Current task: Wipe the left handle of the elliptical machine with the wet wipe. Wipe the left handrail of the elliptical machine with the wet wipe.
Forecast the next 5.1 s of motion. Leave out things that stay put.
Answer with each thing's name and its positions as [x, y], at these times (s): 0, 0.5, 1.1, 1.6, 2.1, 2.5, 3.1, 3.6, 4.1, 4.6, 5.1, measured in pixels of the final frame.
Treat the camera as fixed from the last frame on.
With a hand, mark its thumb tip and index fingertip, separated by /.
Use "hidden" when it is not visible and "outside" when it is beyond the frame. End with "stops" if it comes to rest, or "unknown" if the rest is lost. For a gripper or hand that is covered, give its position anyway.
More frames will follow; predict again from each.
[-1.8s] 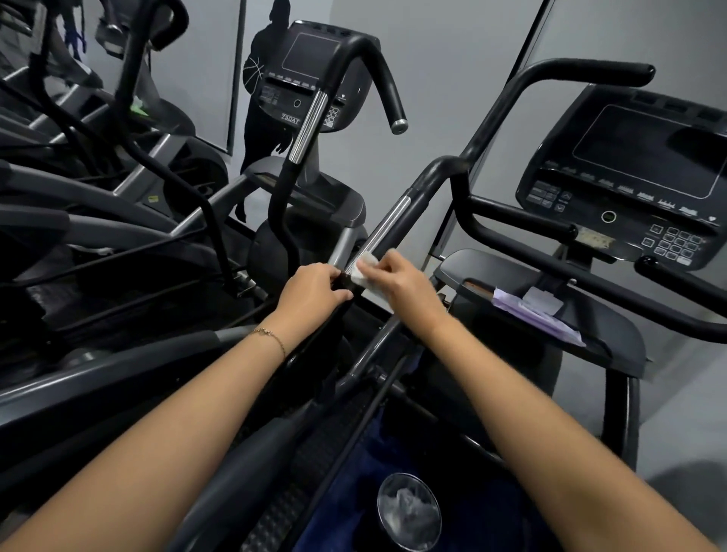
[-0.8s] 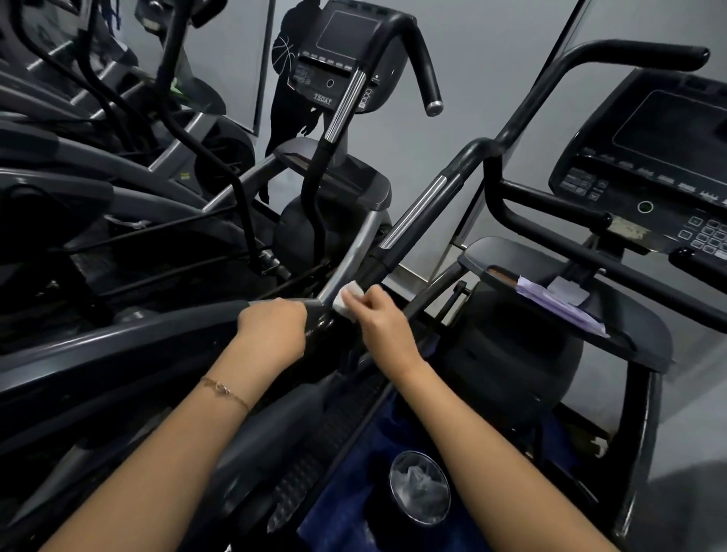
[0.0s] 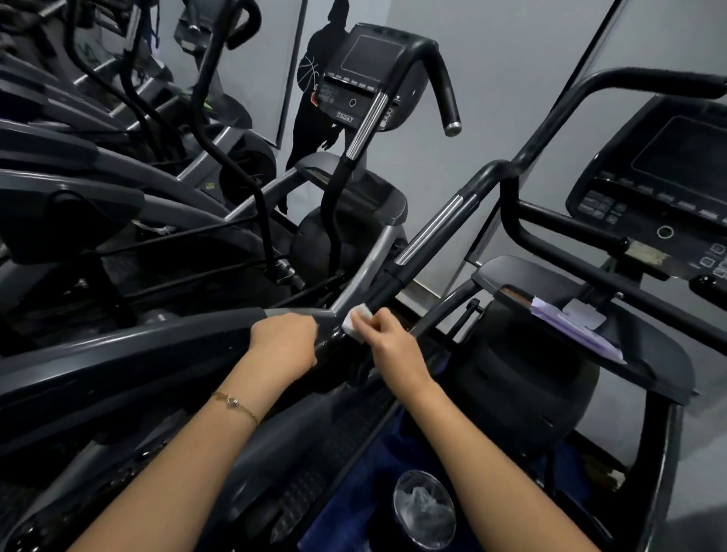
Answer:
white wet wipe: [356, 320] [351, 321] [315, 352] [314, 354] [263, 386] [220, 413] [191, 445] [262, 297] [350, 304] [376, 292] [375, 293]
left hand: [309, 347]/[310, 330] [289, 357]/[295, 340] [210, 431]/[200, 400] [209, 434]/[199, 403] [196, 447]/[196, 410] [151, 482]/[175, 425] [124, 439]/[158, 425] [259, 308]/[253, 313] [335, 303]/[335, 301] [373, 300]/[381, 289] [367, 297]/[377, 290]
right hand: [348, 319]/[371, 339] [353, 314]/[369, 335] [317, 356]/[311, 350] [317, 356]/[311, 342] [261, 400]/[256, 380] [225, 429]/[217, 409] [197, 450]/[189, 418] [342, 299]/[347, 269] [407, 318]/[394, 273] [420, 313]/[390, 272] [405, 309]/[394, 270]

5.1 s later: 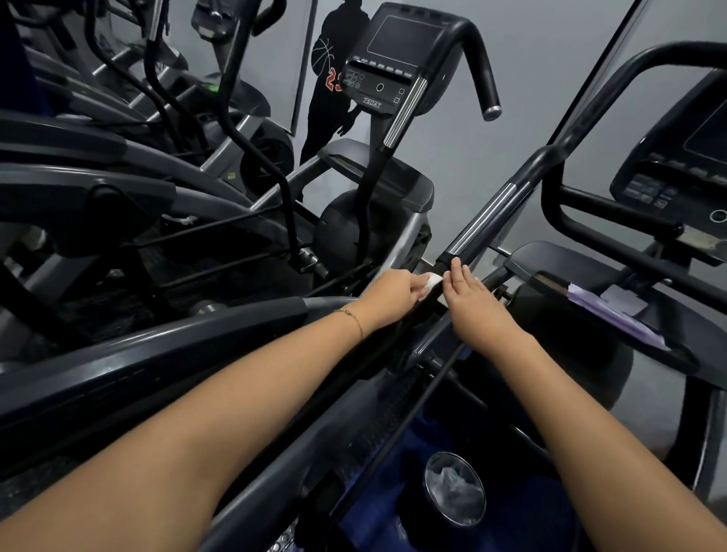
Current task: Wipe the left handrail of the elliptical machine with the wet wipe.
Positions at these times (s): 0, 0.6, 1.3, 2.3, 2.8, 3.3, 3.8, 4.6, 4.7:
white wet wipe: [431, 283] [369, 348] [332, 377] [258, 428] [251, 447] [263, 380] [225, 454] [220, 467] [230, 456]
left hand: [424, 287]/[432, 280] [363, 345]/[357, 356] [329, 375]/[314, 389] [255, 438]/[233, 451] [245, 450]/[243, 448] [258, 385]/[278, 385] [167, 534]/[171, 471] [175, 528]/[173, 483] [178, 524]/[173, 481]
right hand: [462, 298]/[450, 260] [425, 334]/[406, 295] [423, 333]/[406, 296] [304, 393]/[283, 378] [299, 410]/[280, 381] [251, 413]/[270, 356] [223, 474]/[227, 445] [239, 480]/[224, 462] [245, 469]/[229, 456]

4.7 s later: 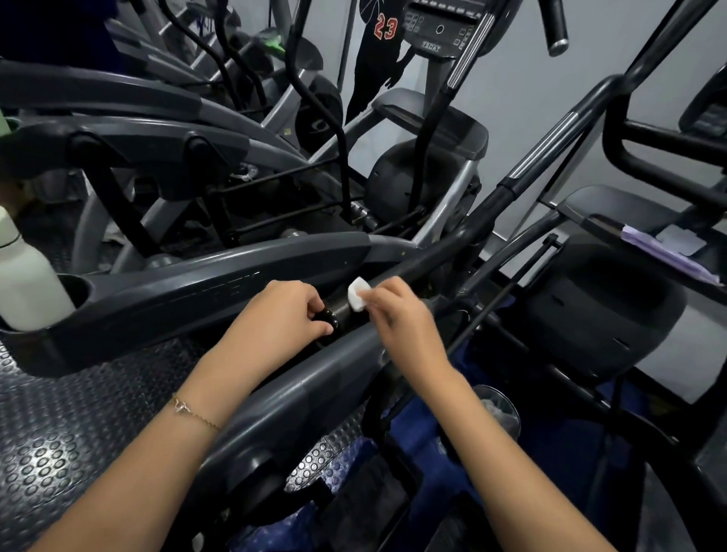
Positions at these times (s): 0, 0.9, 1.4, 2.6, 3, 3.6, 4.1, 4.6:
white wet wipe: [358, 294] [352, 311] [413, 266] [491, 195] [483, 207] [493, 199] [511, 184] [535, 170]
left hand: [333, 325]/[323, 306] [333, 325]/[313, 315] [366, 310]/[367, 281] [406, 270]/[411, 248] [411, 268]/[414, 247] [464, 228]/[467, 219] [458, 235]/[462, 219] [529, 183]/[521, 157]
right hand: [369, 302]/[357, 295] [363, 323]/[353, 313] [415, 277]/[407, 270] [508, 217]/[499, 206] [500, 224]/[491, 214] [503, 216]/[498, 203] [514, 192]/[503, 191] [540, 181]/[536, 169]

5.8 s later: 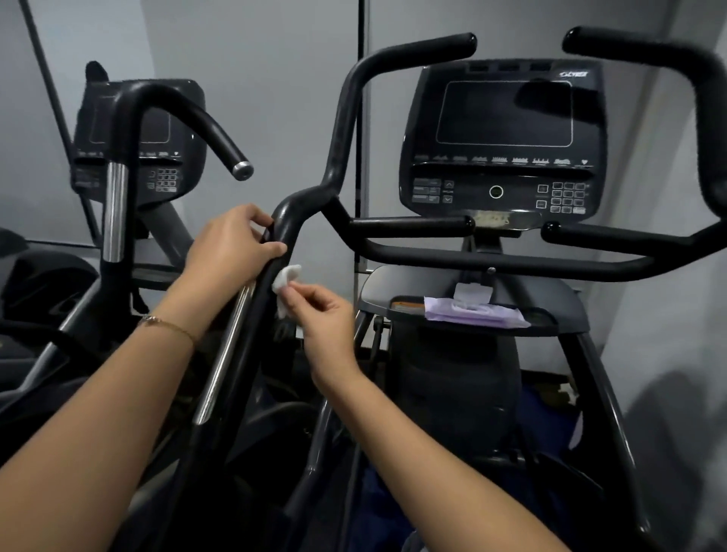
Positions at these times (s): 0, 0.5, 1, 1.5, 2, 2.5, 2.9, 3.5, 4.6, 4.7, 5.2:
white wet wipe: [285, 285] [293, 259] [314, 216] [328, 210] [321, 217] [321, 218] [322, 199] [266, 242] [254, 397] [257, 381] [228, 385]
left hand: [287, 243]/[273, 224] [287, 229]/[277, 218] [297, 210]/[296, 187] [296, 208]/[294, 185] [295, 206]/[295, 184] [297, 208]/[297, 185] [295, 207]/[295, 185] [255, 301]/[234, 258] [216, 464]/[214, 421] [214, 463]/[215, 425] [211, 465]/[211, 431]
right hand: [284, 291]/[279, 286] [293, 265]/[293, 263] [308, 223]/[308, 216] [322, 210]/[322, 205] [317, 214]/[317, 211] [316, 220]/[316, 213] [324, 206]/[320, 199] [279, 249]/[272, 254] [256, 394]/[241, 385] [260, 374]/[243, 371] [246, 372]/[224, 375]

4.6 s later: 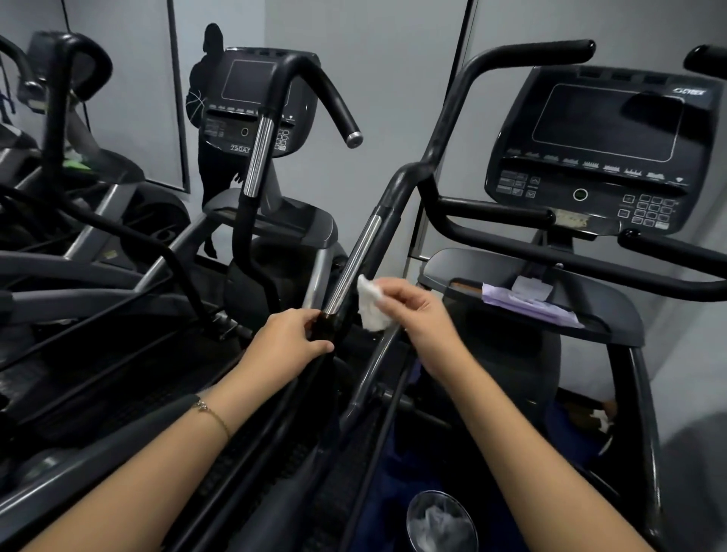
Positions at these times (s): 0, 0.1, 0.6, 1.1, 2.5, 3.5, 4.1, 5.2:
white wet wipe: [371, 304] [379, 291] [352, 293] [365, 257] [378, 225] [369, 233] [355, 273] [314, 350]
left hand: [335, 345]/[332, 319] [334, 344]/[332, 322] [332, 345]/[329, 325] [333, 343]/[331, 322] [333, 342]/[324, 311] [331, 342]/[322, 310] [294, 405]/[298, 353] [277, 436]/[275, 409]
right hand: [374, 302]/[364, 293] [381, 287]/[372, 281] [365, 287]/[352, 284] [369, 270]/[364, 266] [372, 236]/[373, 247] [374, 229]/[366, 228] [362, 271]/[351, 269] [306, 375]/[305, 359]

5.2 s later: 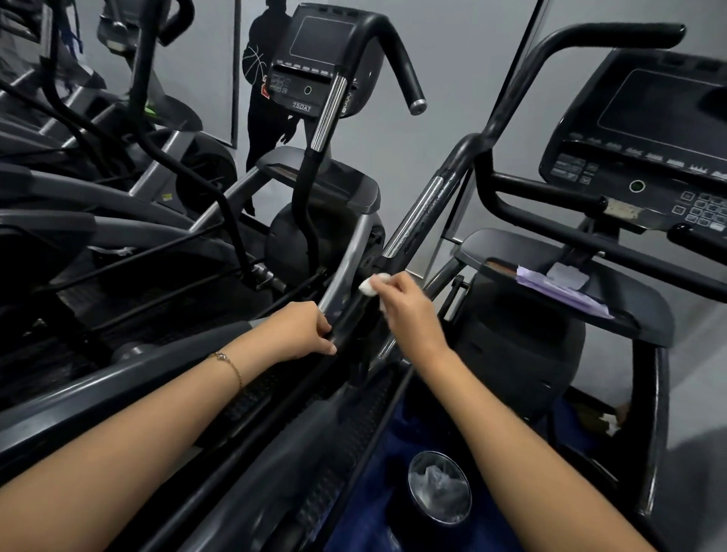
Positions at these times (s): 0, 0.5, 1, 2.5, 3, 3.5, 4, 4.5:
white wet wipe: [373, 285] [345, 317] [340, 323] [341, 325] [329, 345] [342, 319] [276, 420] [436, 430]
left hand: [335, 349]/[331, 330] [334, 349]/[325, 345] [334, 346]/[326, 346] [304, 384]/[298, 364] [305, 384]/[297, 368] [305, 385]/[297, 363] [272, 426]/[278, 391] [442, 410]/[434, 419]
right hand: [366, 302]/[362, 293] [356, 330]/[347, 321] [334, 341]/[341, 349] [335, 326]/[350, 337] [335, 348]/[326, 336] [340, 315]/[343, 315] [283, 431]/[276, 391] [445, 416]/[429, 410]

